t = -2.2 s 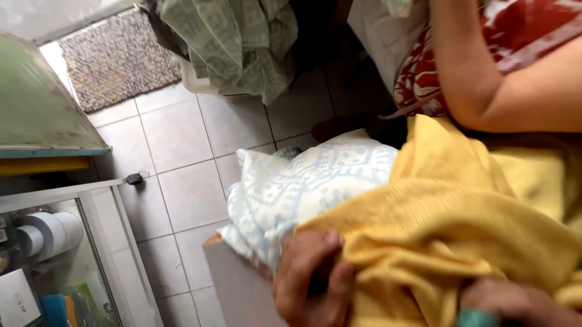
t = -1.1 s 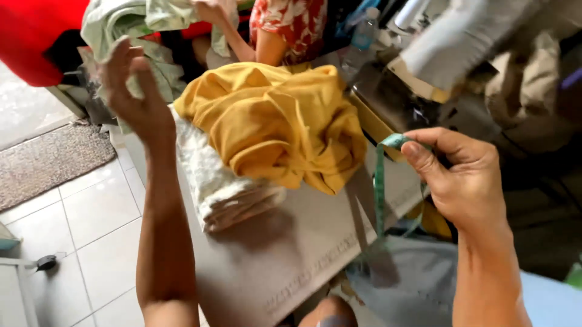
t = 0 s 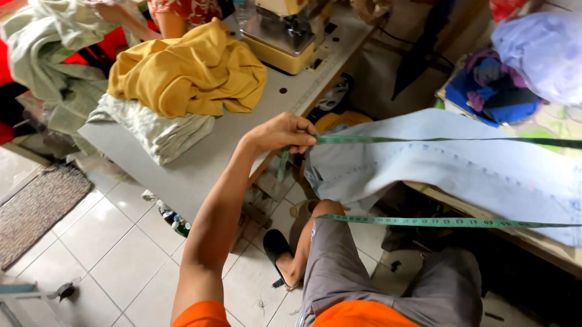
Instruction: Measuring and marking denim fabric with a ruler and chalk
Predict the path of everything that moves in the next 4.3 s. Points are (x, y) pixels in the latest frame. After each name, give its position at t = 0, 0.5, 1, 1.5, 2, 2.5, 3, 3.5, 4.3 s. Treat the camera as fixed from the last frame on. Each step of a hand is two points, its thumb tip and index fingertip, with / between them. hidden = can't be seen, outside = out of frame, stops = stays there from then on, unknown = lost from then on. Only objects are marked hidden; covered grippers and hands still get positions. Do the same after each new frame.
green measuring tape: (436, 140) (519, 200) (532, 310) outside outside (564, 318) (565, 270) (537, 258) (540, 250)
left hand: (314, 142)/(317, 141) (355, 138)/(359, 136) (378, 174)/(380, 178) (501, 299)/(512, 278) outside (465, 297)/(469, 294) (547, 214)/(545, 211) (534, 178)/(530, 177) (530, 180)/(532, 177)

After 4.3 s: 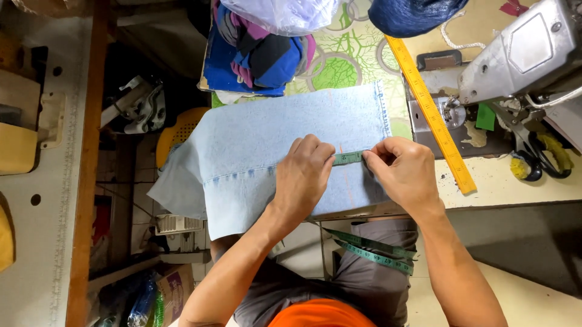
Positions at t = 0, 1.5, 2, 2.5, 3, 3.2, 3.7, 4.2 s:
left hand: (331, 159)/(330, 155) (333, 167)/(325, 168) (327, 156)/(321, 160) (328, 156)/(322, 158) (332, 153)/(326, 155) (332, 152)/(327, 155) (333, 153)/(326, 156) (340, 153)/(343, 160)
right hand: (367, 155)/(373, 161) (362, 164)/(367, 170) (355, 154)/(362, 159) (356, 153)/(364, 159) (359, 151)/(367, 156) (359, 150)/(368, 157) (360, 150)/(368, 157) (369, 146)/(384, 145)

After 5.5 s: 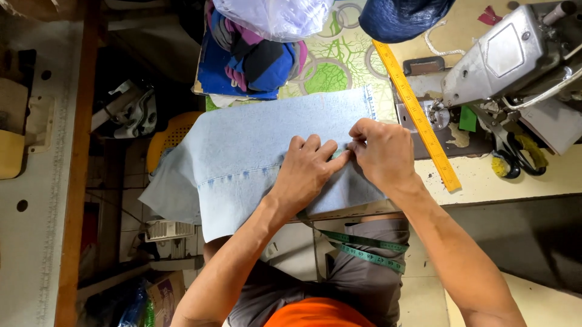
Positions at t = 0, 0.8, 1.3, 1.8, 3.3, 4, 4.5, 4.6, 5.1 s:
green measuring tape: (359, 241) (368, 245) (364, 239) (339, 206) (334, 196) (336, 211) (376, 255) (378, 256) (381, 255)
orange tailor's chalk: hidden (389, 142) (403, 143) (400, 139) (347, 94) (410, 143) (404, 212) (402, 214) (396, 218)
left hand: (331, 160)/(345, 155) (323, 154)/(341, 147) (323, 143)/(316, 149) (315, 100)/(314, 103) (322, 98)/(338, 104) (319, 132)/(324, 105) (344, 202)/(348, 185) (344, 202)/(347, 188) (343, 202)/(346, 189)
right hand: (357, 145)/(354, 135) (386, 136)/(382, 123) (400, 146)/(402, 135) (398, 136)/(399, 127) (349, 96)/(348, 91) (410, 141)/(412, 132) (407, 216)/(407, 205) (404, 218)/(406, 207) (398, 220)/(398, 210)

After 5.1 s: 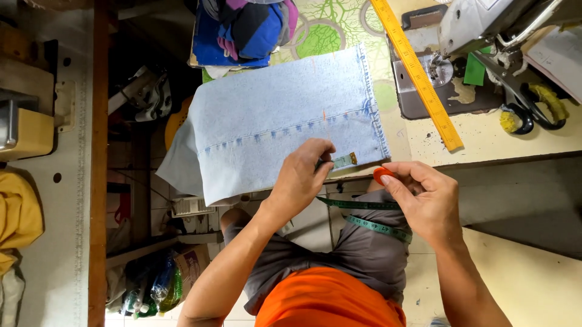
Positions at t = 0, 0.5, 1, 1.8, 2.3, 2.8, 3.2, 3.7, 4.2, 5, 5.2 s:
green measuring tape: (356, 205) (354, 205) (348, 205) (342, 197) stops
yellow ruler: (416, 71) (416, 71) (416, 71) (416, 71) (416, 71) (411, 74) (356, 125) (341, 138) stops
orange tailor's chalk: (383, 175) (366, 162) (356, 161) hidden hidden hidden hidden (373, 203) (413, 193) (364, 86) (353, 71)
left hand: (331, 162)/(334, 149) (327, 163)/(347, 163) (325, 164)/(344, 168) (305, 138)/(290, 112) (306, 143)/(287, 115) (320, 148)/(314, 123) (319, 131)/(305, 104) (340, 129)/(327, 84) stops
right hand: (384, 177)/(385, 167) (369, 163)/(367, 154) (360, 159)/(355, 156) (361, 103)/(378, 108) (366, 104)/(377, 107) (427, 131)/(446, 125) (366, 188)/(377, 180) (349, 191)/(355, 193) (403, 199)/(401, 175) (367, 86)/(365, 81) (357, 65)/(356, 62)

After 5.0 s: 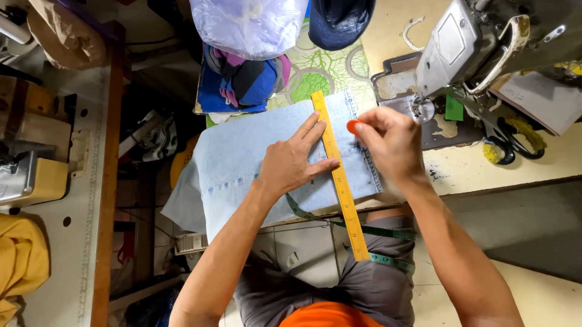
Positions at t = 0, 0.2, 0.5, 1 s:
orange tailor's chalk: (354, 127) (344, 113) (329, 108) (328, 106)
right hand: (356, 127)/(354, 123) (346, 108)/(346, 105) (333, 100)/(334, 101) (333, 99)/(333, 100)

